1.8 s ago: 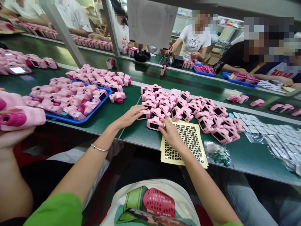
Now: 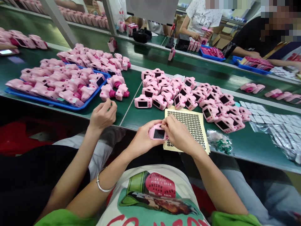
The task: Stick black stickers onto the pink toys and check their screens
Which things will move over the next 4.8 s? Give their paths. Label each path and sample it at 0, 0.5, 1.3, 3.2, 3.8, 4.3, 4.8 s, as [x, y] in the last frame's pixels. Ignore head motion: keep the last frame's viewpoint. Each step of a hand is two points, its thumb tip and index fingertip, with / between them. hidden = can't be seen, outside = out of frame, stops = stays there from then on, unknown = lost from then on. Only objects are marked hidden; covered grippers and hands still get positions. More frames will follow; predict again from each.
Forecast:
pink toy camera: [159, 133] [156, 131] [155, 111] [155, 103] stops
pink toy camera: [107, 93] [107, 93] [107, 93] [143, 119] [153, 117] [154, 121] [151, 123]
pink toy camera: [122, 92] [122, 92] [122, 92] [167, 122] [178, 116] [179, 120] [174, 122]
left hand: [167, 141]/[164, 122] [164, 138]/[163, 122] [145, 114]/[136, 100] [148, 113]/[148, 111] [162, 111]/[159, 111] [164, 117]/[161, 116] [161, 120]/[160, 119]
right hand: [164, 126]/[163, 127] [167, 133]/[158, 126] [160, 114]/[160, 111] [173, 122]/[172, 118] [185, 115]/[183, 112] [186, 118]/[183, 115] [182, 120]/[179, 117]

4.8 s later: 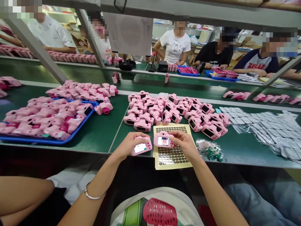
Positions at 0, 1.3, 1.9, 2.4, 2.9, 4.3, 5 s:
pink toy camera: [141, 146] [146, 148] [148, 150] [151, 153] [150, 153] [167, 127] [167, 127]
pink toy camera: [164, 140] [160, 134] [160, 134] [160, 134] [160, 134] [152, 142] [153, 149]
left hand: [150, 141]/[150, 140] [154, 156]/[150, 141] [156, 158]/[153, 142] [157, 160]/[158, 144] [157, 160]/[157, 143] [156, 145]/[151, 130] [158, 155]/[154, 138]
right hand: [170, 137]/[168, 134] [164, 141]/[164, 140] [244, 145]/[234, 144] [266, 151]/[258, 139] unknown

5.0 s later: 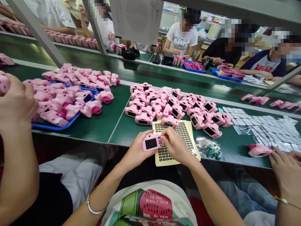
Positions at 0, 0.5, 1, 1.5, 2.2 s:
pink toy camera: [152, 143] [155, 148] [154, 146] [154, 146] [165, 126]
left hand: [158, 149]/[154, 132] [158, 153]/[161, 136] [158, 151]/[160, 133] [154, 141]/[161, 135] [150, 127]/[141, 109]
right hand: [163, 136]/[162, 138] [158, 140]/[158, 141] [161, 147]/[155, 140] [160, 145]/[157, 140] [166, 130]/[172, 116]

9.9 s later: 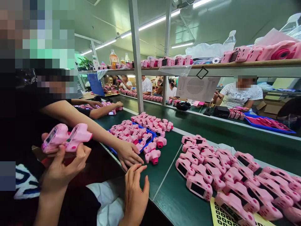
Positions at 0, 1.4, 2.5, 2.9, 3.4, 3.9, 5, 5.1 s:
pink toy camera: [152, 156] [159, 171] [187, 203] [186, 204] [186, 202] [185, 202] outside outside
pink toy camera: [150, 148] [189, 195] [213, 213] [224, 221] [224, 219] [222, 219] [213, 208] [213, 208]
left hand: [145, 175]/[147, 167] [162, 168]/[164, 163] [200, 201]/[198, 200] [199, 203]/[197, 200] [199, 201]/[196, 199] [199, 200]/[195, 198] outside outside
right hand: [174, 187]/[170, 177] [198, 190]/[199, 193] unknown

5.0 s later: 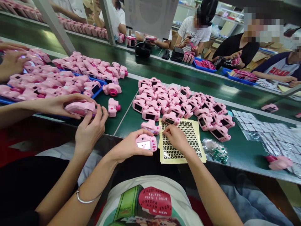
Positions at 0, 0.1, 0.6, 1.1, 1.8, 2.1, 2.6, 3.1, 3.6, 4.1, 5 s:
pink toy camera: [146, 144] [147, 145] [150, 148] [151, 147] [153, 149] [167, 147] [168, 122] stops
pink toy camera: [150, 127] [150, 127] [150, 127] [150, 127] [150, 127] [150, 127] [153, 130] [150, 136] [150, 137] [155, 142] [157, 144]
left hand: [154, 155]/[154, 138] [154, 157]/[154, 137] [159, 161]/[158, 141] [161, 159]/[159, 142] [156, 139]/[162, 139] [159, 142]/[159, 129] [155, 137]/[160, 124] [156, 142]/[152, 126] [158, 144]/[151, 127] [162, 148]/[159, 132] [163, 142]/[163, 133]
right hand: [165, 131]/[166, 134] [166, 131]/[167, 134] [153, 140]/[153, 142] [153, 140]/[153, 143] [162, 145]/[159, 137] [173, 148]/[168, 135] [182, 136]/[183, 127] [172, 132]/[171, 133] [172, 132]/[172, 134] [158, 135]/[157, 136] [161, 139]/[160, 136]

